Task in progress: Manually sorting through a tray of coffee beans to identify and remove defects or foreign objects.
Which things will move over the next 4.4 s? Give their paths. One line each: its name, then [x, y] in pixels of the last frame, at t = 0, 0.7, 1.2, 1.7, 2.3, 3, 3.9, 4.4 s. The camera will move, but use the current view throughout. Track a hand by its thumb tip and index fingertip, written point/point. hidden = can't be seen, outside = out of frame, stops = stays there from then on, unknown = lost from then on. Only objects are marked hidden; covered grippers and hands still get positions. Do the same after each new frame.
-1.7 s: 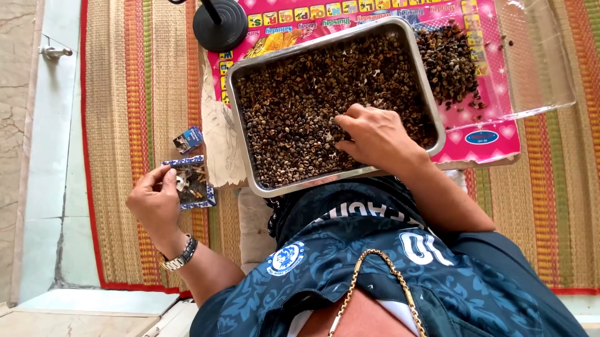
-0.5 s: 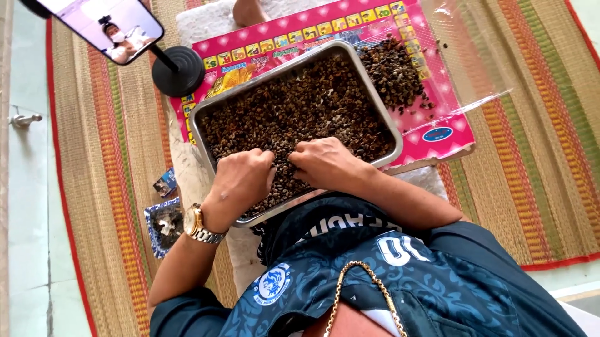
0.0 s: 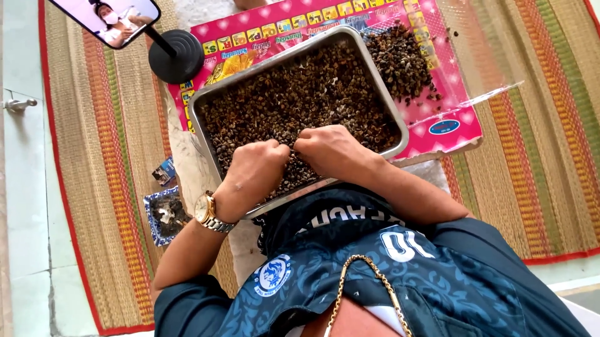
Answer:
left hand: [275, 160]/[277, 160] [294, 128]/[294, 121] [283, 145]/[284, 130] [273, 149]/[271, 148] [276, 154]/[276, 157] [272, 140]/[283, 139] [264, 166]/[262, 164] [271, 149]/[277, 141]
right hand: [302, 150]/[305, 152] [308, 117]/[296, 119] [378, 63]/[365, 55] [396, 40]/[396, 21] [303, 156]/[302, 151] [276, 142]/[273, 132] [351, 95]/[354, 90] [272, 154]/[270, 134]

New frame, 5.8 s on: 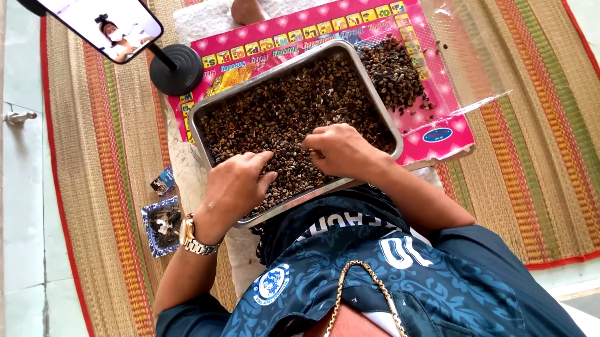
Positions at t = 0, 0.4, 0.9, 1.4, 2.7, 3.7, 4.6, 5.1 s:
left hand: [269, 174]/[270, 154] [260, 173]/[257, 152] [263, 168]/[262, 162] [265, 149]/[271, 148] [272, 150]/[278, 148] [265, 163]/[268, 156] [271, 161]/[275, 144] [264, 162]/[267, 149]
right hand: [314, 153]/[305, 149] [396, 73]/[386, 76] [304, 157]/[308, 149] [289, 152]/[288, 156] [293, 148]/[299, 149] [305, 162]/[307, 154] [304, 144]/[304, 125] outside

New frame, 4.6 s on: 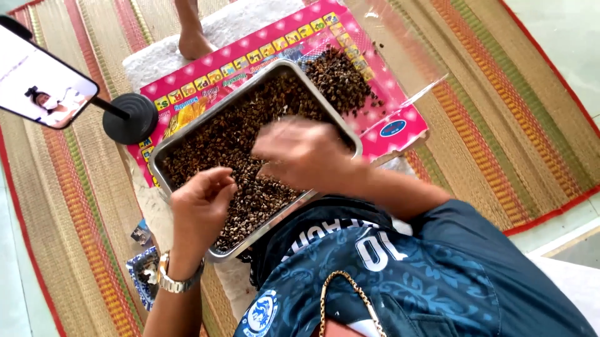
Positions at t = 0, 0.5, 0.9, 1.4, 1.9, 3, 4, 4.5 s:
left hand: [231, 187]/[230, 170] [222, 192]/[221, 178] [235, 191]/[229, 186] [239, 181]/[231, 166] [235, 201]/[231, 194] [248, 178]/[247, 172] [247, 183]/[248, 181] [236, 177]/[243, 173]
right hand: [255, 167]/[249, 148] [587, 40]/[580, 13] [244, 190]/[236, 186] [249, 182]/[250, 187] [349, 87]/[351, 92] [251, 178]/[251, 175] [255, 188]/[256, 177] [241, 177]/[235, 173]

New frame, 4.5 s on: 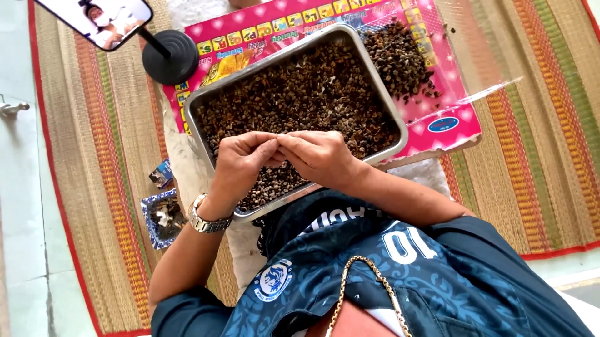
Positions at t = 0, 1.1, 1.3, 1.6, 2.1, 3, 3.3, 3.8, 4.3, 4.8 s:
left hand: [272, 143]/[279, 141] [281, 166]/[281, 165] [275, 156]/[273, 155] [269, 162]/[270, 158] [280, 184]/[276, 168] [282, 180]/[277, 162] [287, 181]/[278, 163] [281, 178]/[276, 161] [285, 181]/[280, 165] [283, 183]/[279, 164]
right hand: [280, 144]/[275, 138] [302, 172]/[300, 155] [297, 154]/[301, 152] [309, 134]/[308, 127] [317, 110]/[312, 109] [304, 143]/[301, 145] [302, 140]/[302, 141] [353, 85]/[350, 87] [335, 116]/[338, 99] [294, 154]/[295, 155]

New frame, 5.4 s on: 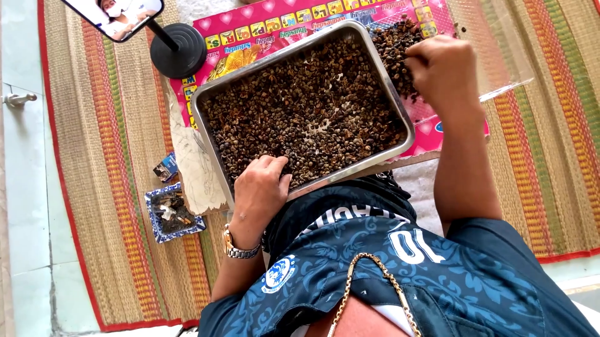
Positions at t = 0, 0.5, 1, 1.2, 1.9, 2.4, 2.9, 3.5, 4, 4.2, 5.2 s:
crumpled white wrapper: [167, 212] [167, 212] [167, 212] [167, 212] [167, 212] [167, 212] [156, 206] [112, 204] [93, 208] [98, 211] hidden
left hand: [286, 175]/[283, 157] [290, 177]/[287, 160] [290, 178]/[287, 160] [284, 174]/[281, 158] [113, 191]/[115, 178] [166, 212]/[164, 211] [169, 206]/[170, 205] [130, 202]/[130, 202] [117, 198]/[116, 191] [116, 209]/[115, 202] unknown
right hand: [412, 56]/[404, 50] [313, 154]/[320, 136] [345, 105]/[351, 112] [416, 46]/[408, 44] [413, 94]/[414, 74] [329, 136]/[323, 125] [335, 137]/[328, 127] [341, 135]/[336, 122] [342, 138]/[337, 122] [343, 134]/[338, 120] [364, 113]/[354, 100]

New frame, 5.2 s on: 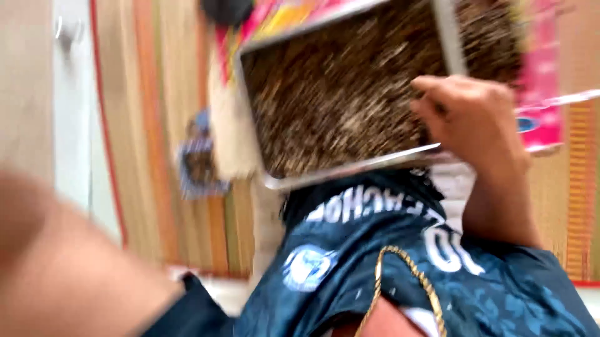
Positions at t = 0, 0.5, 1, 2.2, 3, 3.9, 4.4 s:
right hand: [424, 91]/[417, 74] [433, 85]/[434, 66] [390, 90]/[391, 71] [370, 109]/[372, 96] [362, 118]/[361, 93] [391, 95]/[397, 74] [369, 89]/[366, 93]

